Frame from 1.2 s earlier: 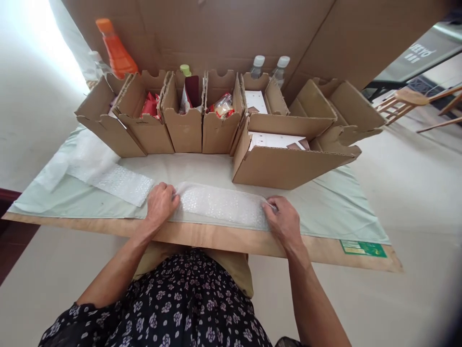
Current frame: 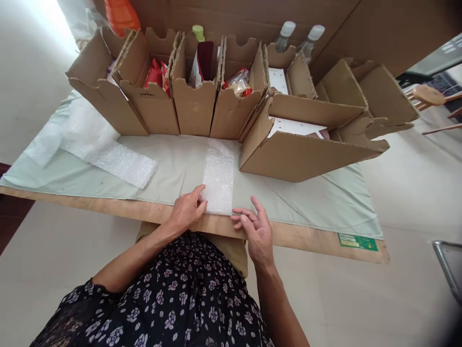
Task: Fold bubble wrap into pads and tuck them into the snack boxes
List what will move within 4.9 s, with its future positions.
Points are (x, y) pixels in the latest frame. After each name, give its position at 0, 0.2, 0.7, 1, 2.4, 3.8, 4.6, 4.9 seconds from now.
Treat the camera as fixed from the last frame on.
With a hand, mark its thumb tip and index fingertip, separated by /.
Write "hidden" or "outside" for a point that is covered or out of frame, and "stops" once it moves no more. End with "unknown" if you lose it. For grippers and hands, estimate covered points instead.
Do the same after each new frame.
bubble wrap strip: (219, 177) (219, 178) (217, 185) (218, 185) (219, 192) (379, 132) (350, 142) (350, 142)
cardboard box with white chocolate carton: (303, 145) (303, 145) (303, 145) (303, 145) (303, 145) (318, 141) (320, 140) (299, 153)
left hand: (203, 201)/(206, 187) (203, 201)/(205, 184) (203, 211)/(210, 207) (203, 206)/(208, 199) (207, 193)/(207, 183) (279, 149)/(309, 135) (266, 159)/(271, 119) unknown
right hand: (240, 213)/(245, 196) (230, 220)/(224, 208) (225, 215)/(219, 208) (227, 216)/(229, 200) (223, 208)/(222, 198) (400, 127)/(396, 131) (393, 160)/(397, 150) (316, 180)/(318, 173)

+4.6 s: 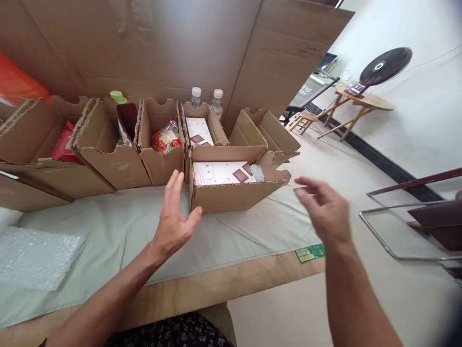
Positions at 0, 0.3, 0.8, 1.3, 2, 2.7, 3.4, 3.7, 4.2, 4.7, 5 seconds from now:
cardboard box with white chocolate carton: (235, 181) (228, 190) (209, 219) (200, 232) (265, 205) (268, 190) (238, 149) (235, 140) stops
cardboard box with white chocolate carton: (202, 128) (202, 128) (202, 128) (202, 128) (202, 128) (202, 128) (202, 128) (202, 128) (204, 175) (258, 255) (184, 216)
right hand: (291, 185)/(291, 175) (248, 212)/(251, 202) (231, 251)/(234, 242) (232, 263)/(232, 256) (269, 250)/(284, 231) (271, 222)/(277, 202) (238, 172)/(246, 179) (233, 173)/(233, 171) (223, 190)/(216, 188) (296, 306)/(305, 269) (220, 246)/(227, 220)

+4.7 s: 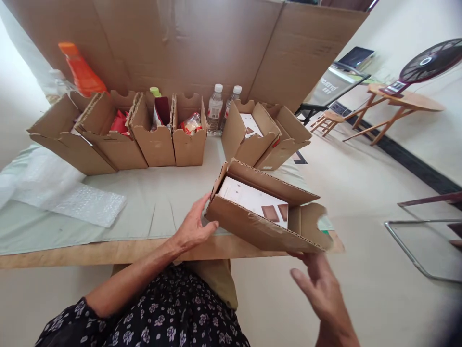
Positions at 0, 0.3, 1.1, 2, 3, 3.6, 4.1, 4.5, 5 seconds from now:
cardboard box with white chocolate carton: (263, 210) (208, 179) (180, 156) (188, 156) stops
bubble wrap strip: (79, 201) (79, 201) (79, 201) (79, 201) (106, 219) (187, 242) (229, 237) (242, 232) (193, 211)
left hand: (214, 221)/(210, 192) (181, 200)/(177, 186) (168, 187)/(156, 175) (170, 186)/(154, 167) (89, 239)/(110, 229) (151, 227)/(152, 222) (198, 218)/(207, 220) (207, 205)/(211, 207) (138, 235)/(138, 230)
right hand: (293, 259)/(305, 235) (233, 210)/(240, 193) (198, 170)/(196, 139) (209, 192)/(216, 178) (143, 216)/(154, 218) (223, 251)/(220, 254) (253, 250)/(250, 248) (270, 259)/(265, 255) (232, 194)/(228, 186)

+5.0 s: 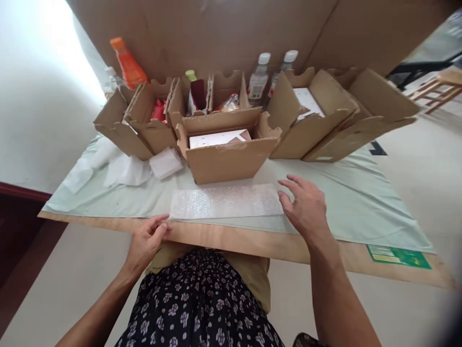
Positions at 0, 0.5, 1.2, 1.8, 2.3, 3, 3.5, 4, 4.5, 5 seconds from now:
bubble wrap strip: (226, 201) (230, 202) (226, 201) (226, 201) (226, 201) (224, 200) (223, 200) (202, 216) (179, 208) (175, 189)
folded bubble wrap pad: (165, 164) (165, 164) (167, 161) (77, 159) (100, 174) stops
left hand: (174, 218)/(173, 213) (199, 219)/(203, 203) (168, 172)/(166, 159) (84, 178)/(83, 170) (146, 177)/(148, 173) (187, 212)/(193, 203) (174, 207)/(172, 209) (154, 192)/(154, 185) (168, 215)/(175, 204) (166, 213)/(164, 195)
right hand: (273, 188)/(268, 178) (272, 205)/(273, 196) (255, 204)/(258, 198) (255, 203)/(256, 197) (254, 203)/(256, 198) (230, 216)/(226, 206) (268, 197)/(270, 198) (238, 239)/(254, 215) (185, 253)/(181, 248) (186, 209)/(183, 193)

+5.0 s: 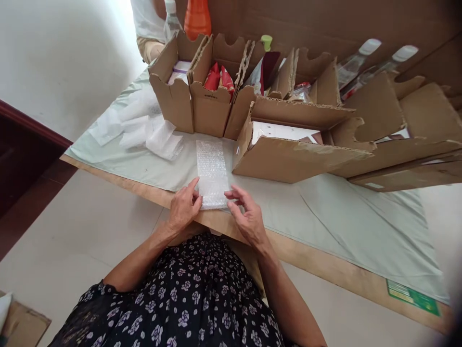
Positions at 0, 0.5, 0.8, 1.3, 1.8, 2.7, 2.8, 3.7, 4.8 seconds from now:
bubble wrap strip: (212, 174) (212, 183) (214, 188) (213, 193) (213, 201) (251, 230) (262, 226) (350, 134) outside
left hand: (197, 197)/(199, 178) (205, 215)/(209, 205) (202, 208)/(206, 200) (202, 205)/(204, 198) (204, 202)/(206, 194) (241, 236)/(249, 233) (249, 231)/(259, 227) (247, 189)/(252, 186) (266, 176)/(258, 150)
right hand: (227, 201)/(227, 183) (224, 209)/(213, 206) (225, 210)/(220, 202) (222, 211)/(219, 200) (221, 212)/(218, 200) (255, 235)/(251, 226) (273, 231)/(270, 225) (345, 142)/(352, 150) (331, 177)/(327, 173)

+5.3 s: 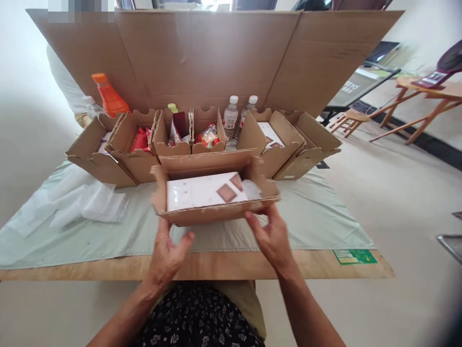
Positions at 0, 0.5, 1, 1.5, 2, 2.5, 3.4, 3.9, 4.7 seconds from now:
cardboard box with white chocolate carton: (212, 191) (262, 204) (265, 185) (257, 170) (242, 146) (235, 137) stops
cardboard box with clear and red snack bag: (208, 133) (208, 133) (208, 133) (208, 133) (208, 133) (206, 141) (255, 211) (233, 180) (248, 176)
left hand: (186, 229)/(174, 205) (222, 204)/(216, 179) (250, 209)/(237, 185) (238, 188)/(232, 171) (231, 191)/(223, 178) (233, 192)/(232, 181) (208, 231)/(197, 200) (209, 218)/(194, 192) (110, 222)/(95, 207)
right hand: (242, 212)/(246, 207) (268, 256)/(282, 241) (270, 225)/(278, 207) (256, 206)/(267, 200) (244, 174)/(252, 175) (211, 156)/(208, 146) (279, 261)/(285, 247) (256, 198)/(259, 192) (250, 229)/(251, 220)

